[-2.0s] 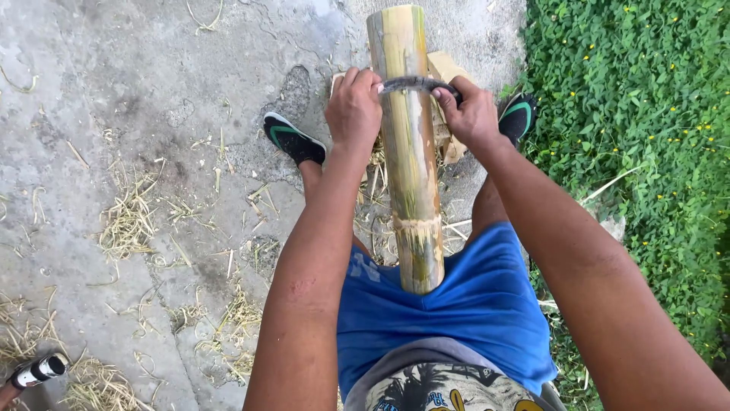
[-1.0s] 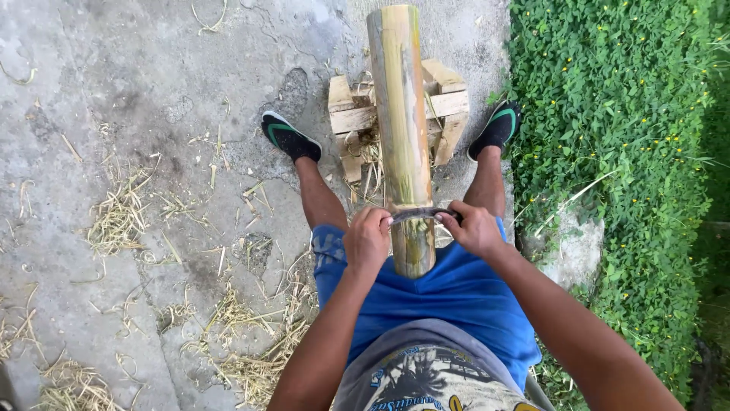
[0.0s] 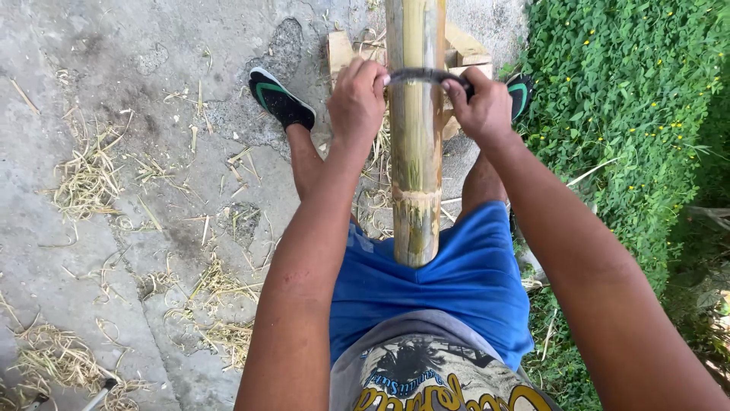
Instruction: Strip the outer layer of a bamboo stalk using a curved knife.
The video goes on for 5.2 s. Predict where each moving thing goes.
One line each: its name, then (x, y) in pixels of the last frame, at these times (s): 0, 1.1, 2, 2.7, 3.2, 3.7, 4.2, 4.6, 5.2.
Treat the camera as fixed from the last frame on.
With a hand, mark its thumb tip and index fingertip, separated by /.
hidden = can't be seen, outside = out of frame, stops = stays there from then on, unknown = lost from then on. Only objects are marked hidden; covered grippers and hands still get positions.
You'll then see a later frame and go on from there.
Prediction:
curved metal knife: (421, 73) (424, 142) (429, 103) (424, 188) (415, 52) (417, 140) (419, 180) (418, 75) (421, 148)
left hand: (384, 77)/(381, 78) (391, 146)/(391, 146) (393, 107)/(390, 105) (391, 192)/(390, 191) (378, 55)/(374, 54) (385, 142)/(382, 141) (387, 188)/(385, 184) (388, 77)/(384, 79) (389, 150)/(384, 150)
right hand: (443, 80)/(462, 93) (454, 146)/(465, 147) (452, 114)/(466, 120) (446, 193)/(457, 194) (439, 60)/(460, 66) (439, 147)/(459, 154) (442, 190)/(453, 191) (447, 86)/(462, 101) (442, 157)/(460, 160)

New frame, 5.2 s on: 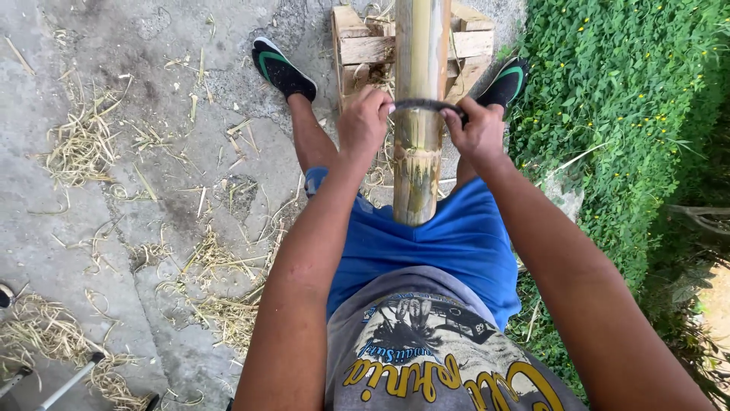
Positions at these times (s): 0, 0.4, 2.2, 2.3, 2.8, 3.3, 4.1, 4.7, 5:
curved metal knife: (422, 103) (422, 151) (410, 177) (420, 127) outside outside (431, 1) (429, 122) (428, 155)
left hand: (390, 106)/(386, 105) (389, 154)/(386, 157) (382, 177)/(378, 176) (391, 128)/(388, 127) outside outside (396, 5)/(390, 5) (396, 126)/(393, 126) (401, 156)/(399, 154)
right hand: (442, 111)/(458, 116) (443, 160)/(455, 167) (432, 181)/(442, 182) (443, 135)/(454, 138) outside outside (452, 9)/(461, 20) (450, 129)/(455, 132) (450, 157)/(455, 161)

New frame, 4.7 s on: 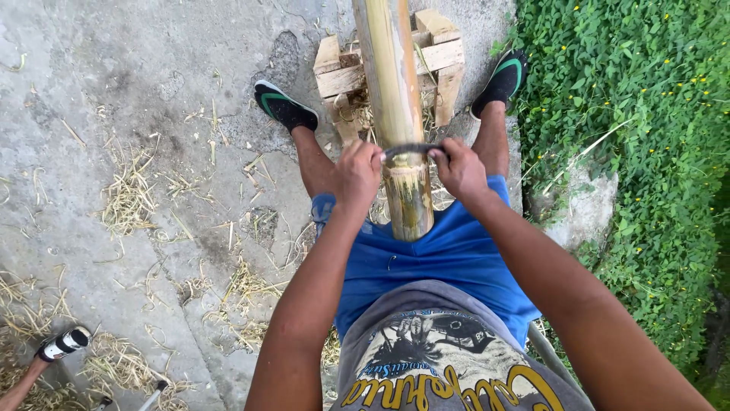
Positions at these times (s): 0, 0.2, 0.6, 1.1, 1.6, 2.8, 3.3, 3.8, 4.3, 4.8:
curved metal knife: (411, 147) (414, 179) (402, 92) (394, 52) (386, 11) (404, 120) outside (382, 1) (386, 89) (400, 176)
left hand: (380, 155)/(376, 155) (386, 184)/(384, 182) (371, 101)/(369, 102) outside (355, 15)/(348, 20) (371, 127)/(368, 128) outside (350, 9)/(345, 11) (355, 98)/(349, 98) (372, 176)/(368, 176)
right hand: (432, 151)/(439, 153) (438, 177)/(444, 180) (427, 90)/(436, 92) outside (409, 14)/(422, 23) (425, 119)/(434, 118) outside (406, 6)/(419, 15) (409, 89)/(420, 93) (422, 174)/(431, 177)

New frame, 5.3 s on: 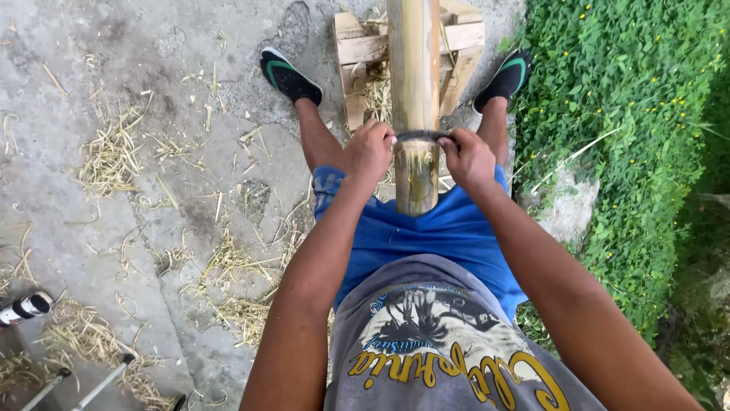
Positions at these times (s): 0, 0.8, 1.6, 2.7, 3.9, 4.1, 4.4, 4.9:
curved metal knife: (419, 135) (418, 94) (422, 110) outside (425, 106) (424, 126) (425, 146) (414, 77)
left hand: (390, 143)/(387, 142) (392, 96)/(388, 96) (393, 113)/(388, 114) outside (396, 109)/(390, 110) (398, 130)/(393, 128) (393, 156)/(391, 156) (381, 85)/(377, 86)
right hand: (440, 144)/(447, 146) (443, 100)/(447, 105) (442, 114)/(449, 118) outside/(446, 4) (445, 109)/(453, 114) (445, 130)/(452, 133) (445, 154)/(453, 157) (437, 80)/(446, 83)

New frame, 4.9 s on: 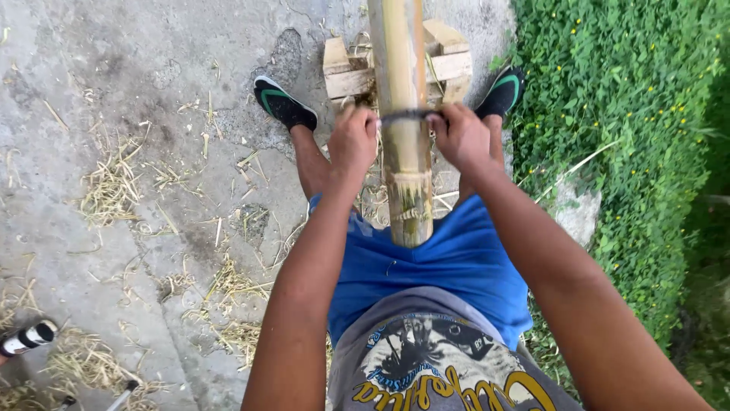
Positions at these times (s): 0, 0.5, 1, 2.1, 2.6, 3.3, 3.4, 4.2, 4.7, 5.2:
curved metal knife: (408, 113) outside outside (401, 92) (407, 143) (413, 183) (409, 152) (398, 73) (391, 18) (400, 83)
left hand: (376, 121)/(371, 122) outside outside (375, 96)/(366, 95) (380, 145)/(373, 147) (387, 189)/(381, 189) (381, 152)/(377, 155) unknown
right hand: (431, 116)/(441, 119) outside outside (421, 100)/(439, 106) (425, 149)/(442, 154) (433, 186)/(447, 191) (431, 158)/(445, 163) outside (410, 24)/(431, 33) (419, 89)/(437, 96)

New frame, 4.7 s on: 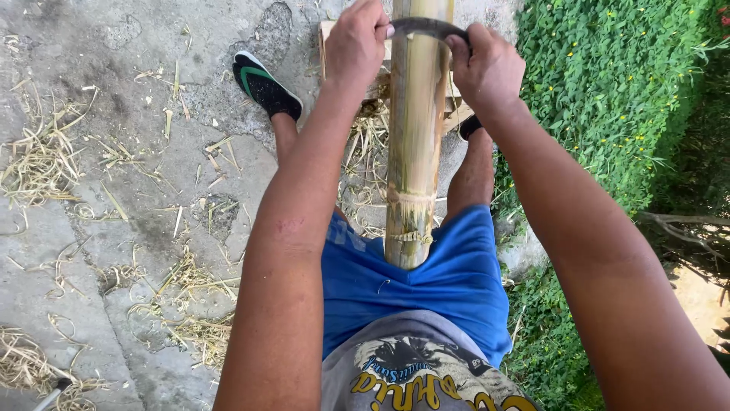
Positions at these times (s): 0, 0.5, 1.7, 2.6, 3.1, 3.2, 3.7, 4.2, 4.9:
curved metal knife: (427, 25) (428, 101) (435, 130) (425, 176) (428, 204) (429, 207) (429, 184) (434, 174) (427, 197)
left hand: (387, 24)/(380, 26) (393, 99)/(386, 99) (402, 129)/(395, 129) (395, 174)/(388, 176) (399, 204)/(393, 204) (400, 207)/(395, 207) (397, 187)/(395, 186) (403, 172)/(402, 173) (399, 199)/(393, 197)
right hand: (449, 36)/(470, 48) (450, 110)/(468, 120) (457, 141)/(472, 149) (448, 185)/(460, 193) (452, 209)/(464, 216) (451, 213)/(461, 217) (453, 186)/(461, 190) (458, 184)/(462, 184) (450, 205)/(456, 207)

